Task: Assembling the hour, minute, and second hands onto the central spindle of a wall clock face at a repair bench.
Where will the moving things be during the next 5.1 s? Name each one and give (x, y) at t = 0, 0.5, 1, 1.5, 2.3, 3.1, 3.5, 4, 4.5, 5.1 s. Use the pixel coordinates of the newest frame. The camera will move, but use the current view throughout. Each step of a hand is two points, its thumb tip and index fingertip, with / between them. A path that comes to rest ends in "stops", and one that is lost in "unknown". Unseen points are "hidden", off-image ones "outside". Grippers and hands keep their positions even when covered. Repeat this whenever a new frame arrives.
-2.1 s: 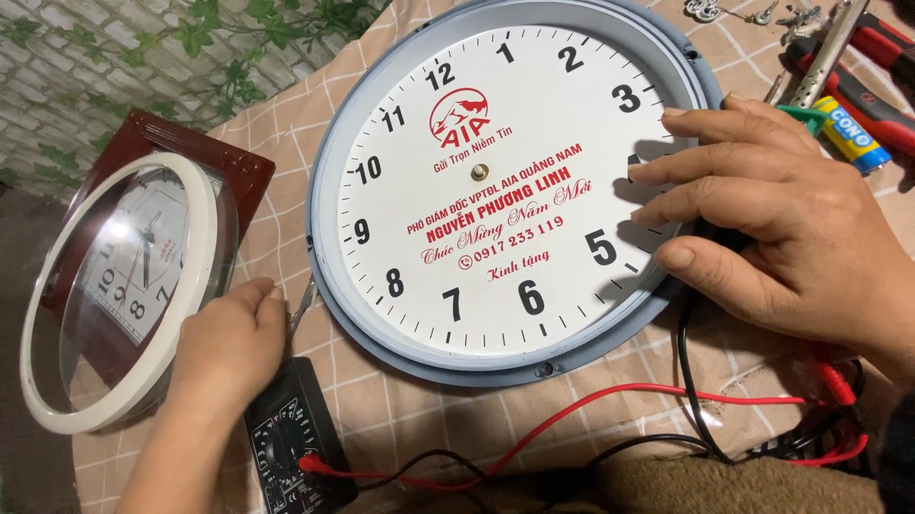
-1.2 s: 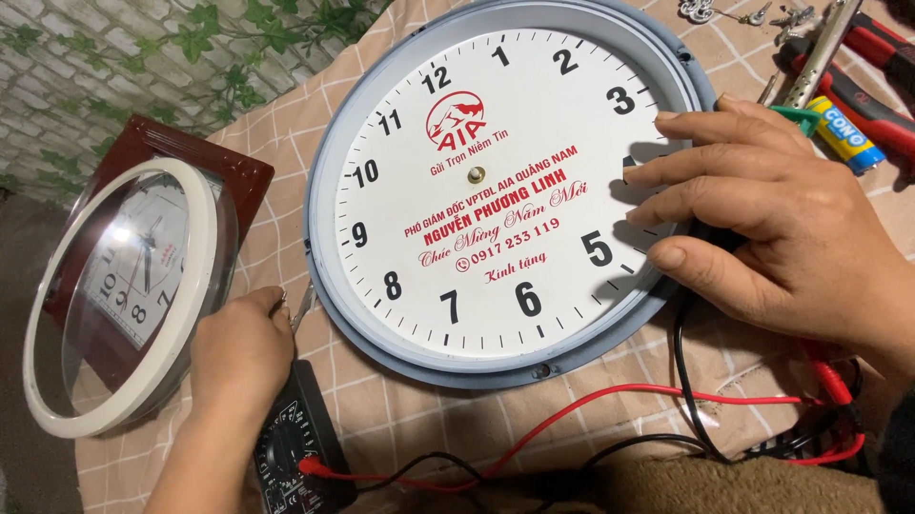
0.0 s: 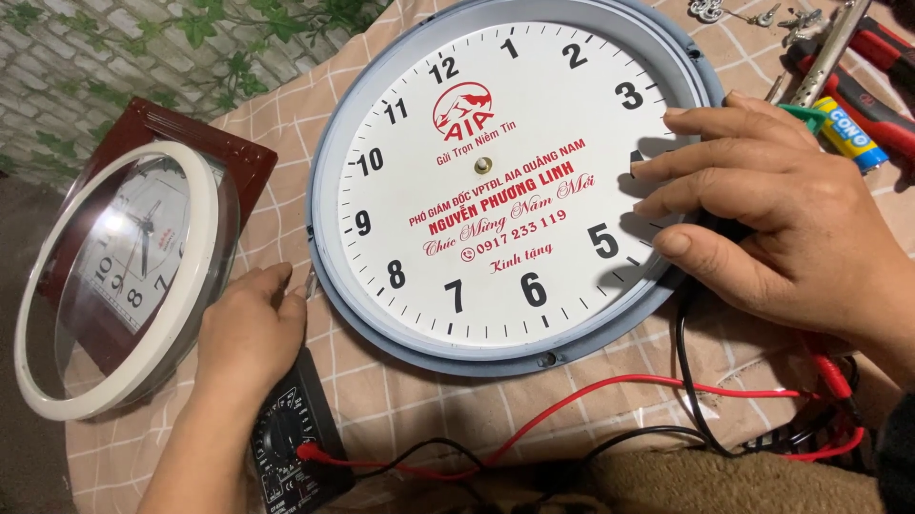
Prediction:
left hand: (297, 291)/(285, 265) (299, 289)/(286, 263) (248, 316)/(252, 274) (273, 311)/(281, 302) (280, 312)/(286, 305) (279, 311)/(284, 312) stops

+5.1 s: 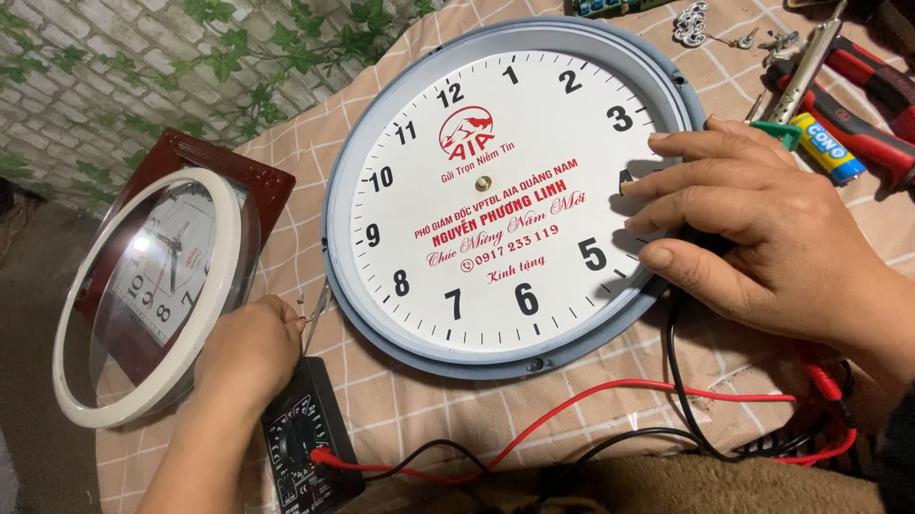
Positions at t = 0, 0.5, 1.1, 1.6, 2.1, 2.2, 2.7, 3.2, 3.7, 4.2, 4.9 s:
small metal washer: hidden hidden hidden hidden hidden hidden hidden hidden hidden (461, 177) (481, 180)
left hand: (295, 320)/(295, 332) (296, 320)/(297, 334) (293, 320)/(295, 330) (295, 322)/(294, 330) (295, 321)/(297, 332) (295, 321)/(298, 332) (285, 324)/(291, 331) (272, 304)/(275, 313) (308, 223)/(309, 238) (446, 177)/(445, 192) (473, 177)/(459, 188)
right hand: (651, 251)/(632, 227) (650, 250)/(631, 226) (651, 251)/(632, 225) (650, 252)/(635, 226) (652, 251)/(633, 225) (652, 250)/(633, 227) (650, 250)/(631, 224) (648, 253)/(633, 227) (646, 251)/(630, 222) (654, 238)/(647, 213) (652, 236)/(645, 214)

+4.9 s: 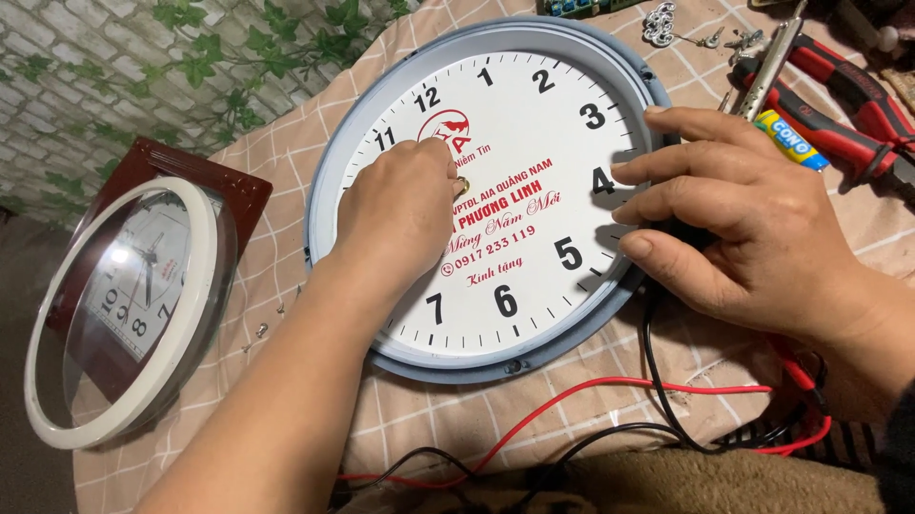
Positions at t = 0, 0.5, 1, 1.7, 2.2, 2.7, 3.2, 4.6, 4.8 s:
left hand: (453, 181)/(440, 192) (454, 185)/(449, 192) (455, 186)/(454, 191) (459, 187)/(454, 179) (482, 207)/(475, 185) (480, 205)/(478, 206) (489, 213)/(478, 208) (488, 211)/(483, 191) (490, 213)/(479, 189)

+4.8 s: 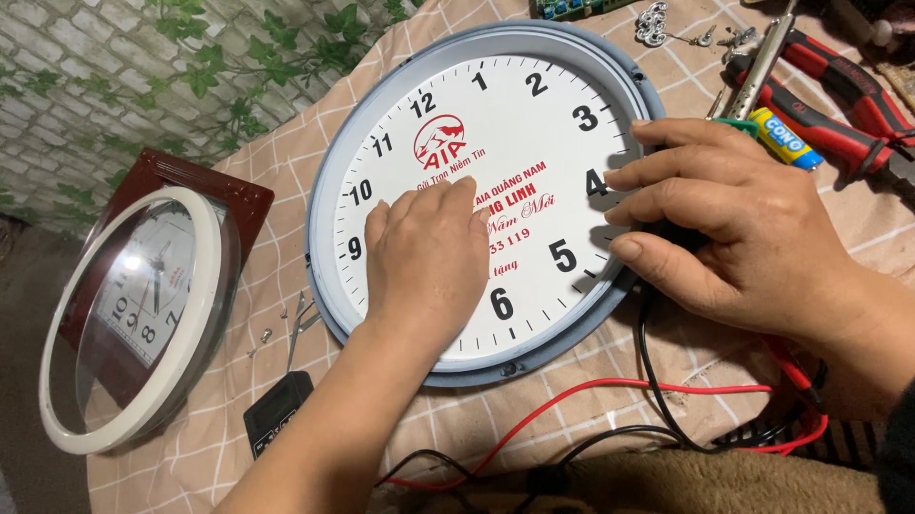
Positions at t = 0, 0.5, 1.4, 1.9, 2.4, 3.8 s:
left hand: (482, 216)/(471, 193) (477, 214)/(471, 198) (448, 192)/(448, 198) (452, 195)/(446, 198) (447, 193)/(453, 199) (460, 189)/(448, 193)

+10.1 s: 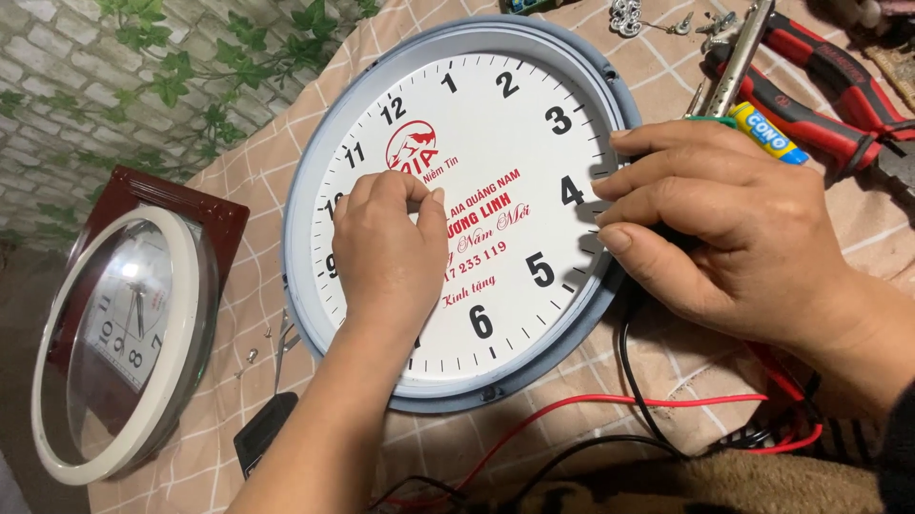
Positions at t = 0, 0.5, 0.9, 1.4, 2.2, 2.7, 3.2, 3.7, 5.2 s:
left hand: (429, 194)/(424, 204) (431, 195)/(425, 207) (434, 198)/(427, 207) (433, 197)/(428, 211) (432, 201)/(427, 206) (428, 201)/(431, 206) (428, 204)/(431, 205) (395, 223)/(406, 209) (260, 357)/(269, 358)

